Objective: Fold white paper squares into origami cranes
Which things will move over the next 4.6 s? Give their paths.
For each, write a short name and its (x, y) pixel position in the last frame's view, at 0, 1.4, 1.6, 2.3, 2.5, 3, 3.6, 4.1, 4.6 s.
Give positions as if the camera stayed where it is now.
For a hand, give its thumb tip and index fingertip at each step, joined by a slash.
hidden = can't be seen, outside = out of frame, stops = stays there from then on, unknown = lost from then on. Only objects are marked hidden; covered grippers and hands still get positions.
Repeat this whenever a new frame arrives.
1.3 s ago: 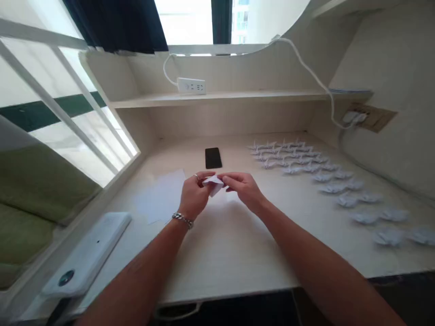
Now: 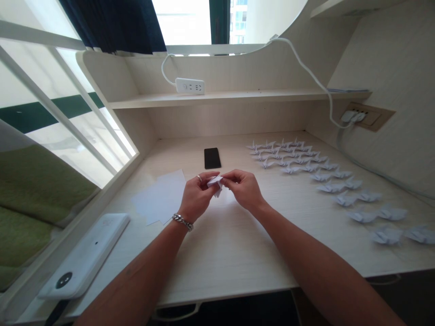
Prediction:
left hand: (223, 183)/(220, 174) (225, 191)/(221, 173) (226, 195)/(222, 173) (226, 190)/(221, 174) (226, 194)/(221, 174) (226, 189)/(223, 175) (222, 183)/(221, 177) (222, 183)/(221, 179) (221, 179)/(220, 180)

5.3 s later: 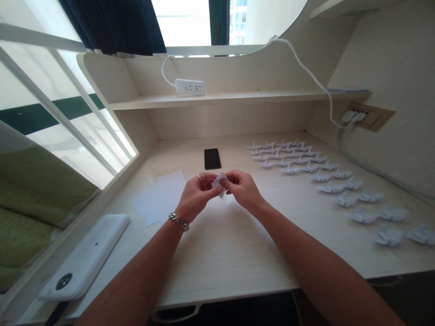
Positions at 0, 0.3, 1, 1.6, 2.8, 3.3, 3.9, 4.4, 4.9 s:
partly folded white paper crane: (220, 184) (222, 182) (220, 183) (218, 185) (221, 194) (215, 194) stops
left hand: (224, 187)/(220, 179) (216, 178)/(218, 177) (219, 181)/(218, 181) (221, 181)/(219, 185) (225, 196)/(221, 199) (219, 190)/(216, 195) (218, 189)/(215, 194) (219, 190)/(216, 195) (220, 192)/(217, 196)
right hand: (219, 180)/(220, 182) (220, 177)/(222, 179) (220, 177)/(216, 181) (218, 179)/(214, 183) (223, 179)/(221, 176) (214, 155)/(214, 158) stops

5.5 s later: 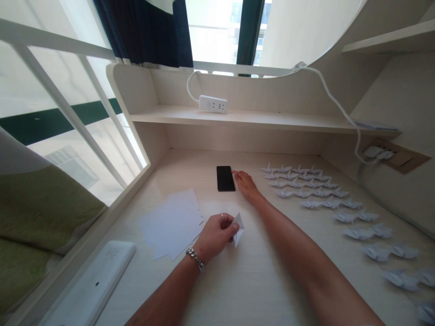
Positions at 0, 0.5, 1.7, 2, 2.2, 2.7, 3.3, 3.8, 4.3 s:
partly folded white paper crane: (237, 229) (237, 228) (241, 235) (244, 231) (245, 231) (243, 228) (246, 221) (247, 218) (250, 214)
left hand: (241, 226)/(238, 229) (241, 225)/(238, 227) (248, 227)/(244, 232) (248, 228)/(243, 234) (249, 228)/(245, 232) (249, 222)/(239, 218) (249, 224)/(240, 215) (250, 223)/(240, 214) (253, 228)/(242, 214)
right hand: (235, 173)/(231, 173) (233, 178)/(229, 178) (237, 220)/(236, 221) (241, 212)/(237, 220) (248, 205)/(241, 215) (242, 219)/(242, 220) (245, 215)/(241, 216) (245, 214)/(242, 214) (249, 210)/(245, 209)

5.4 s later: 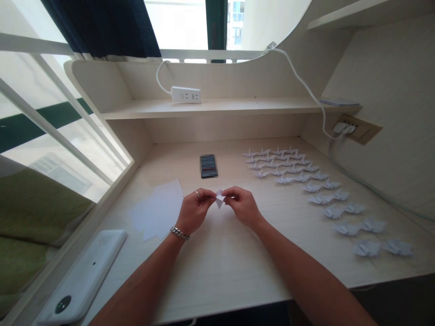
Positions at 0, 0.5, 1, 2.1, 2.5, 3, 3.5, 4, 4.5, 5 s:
partly folded white paper crane: (220, 198) (218, 205) (218, 208) (218, 209) (218, 207) (219, 209) (218, 205) stops
left hand: (216, 199)/(216, 196) (219, 203)/(217, 201) (218, 203)/(217, 200) (216, 206)/(217, 209) (215, 204)/(214, 209) stops
right hand: (222, 199)/(222, 196) (218, 202)/(219, 199) (220, 203)/(220, 198) (218, 204)/(217, 206) (218, 203)/(217, 205) (218, 205)/(218, 208) (217, 202)/(218, 203) (216, 211)/(217, 201) (216, 203)/(219, 206) (217, 203)/(219, 203)

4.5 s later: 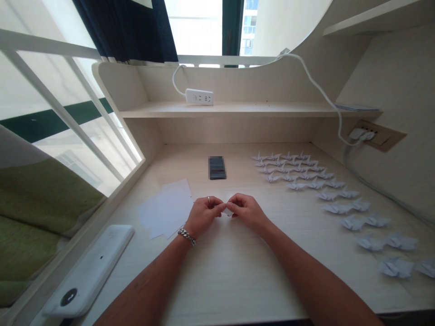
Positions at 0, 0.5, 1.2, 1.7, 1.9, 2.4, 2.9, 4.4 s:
partly folded white paper crane: (227, 209) (227, 206) (228, 198) (226, 197) (226, 197) (226, 198) (226, 196) (229, 205)
left hand: (227, 204)/(225, 209) (223, 201)/(222, 209) (224, 197)/(221, 199) (226, 199)/(222, 201) (226, 199)/(222, 203) (228, 201)/(222, 202) (228, 202)/(226, 199) (228, 201)/(226, 202)
right hand: (226, 204)/(228, 206) (226, 203)/(228, 203) (227, 201)/(228, 196) (232, 196)/(228, 191) (232, 195)/(228, 191) (231, 198)/(229, 198) (227, 202)/(227, 199) (227, 198)/(229, 197)

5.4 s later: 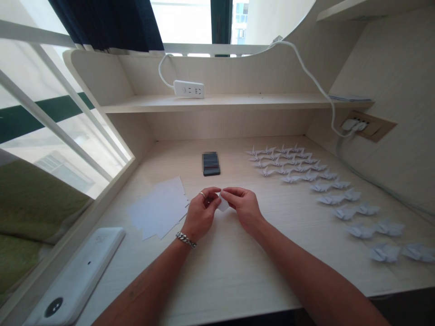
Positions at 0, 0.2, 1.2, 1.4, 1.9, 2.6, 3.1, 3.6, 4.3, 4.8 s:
left hand: (222, 199)/(221, 191) (222, 199)/(221, 191) (221, 196)/(220, 192) (221, 197)/(219, 191) (223, 200)/(218, 191) (224, 202)/(218, 193) (223, 197)/(220, 199) (219, 195)/(218, 199) (217, 196)/(213, 201) (212, 188)/(213, 198)
right hand: (221, 193)/(222, 191) (221, 192)/(222, 190) (220, 193)/(222, 190) (221, 193)/(222, 190) (222, 194)/(229, 191) (221, 197)/(222, 188) (219, 202)/(219, 202) (214, 204)/(218, 210) (214, 209)/(218, 215) (214, 208)/(217, 213)

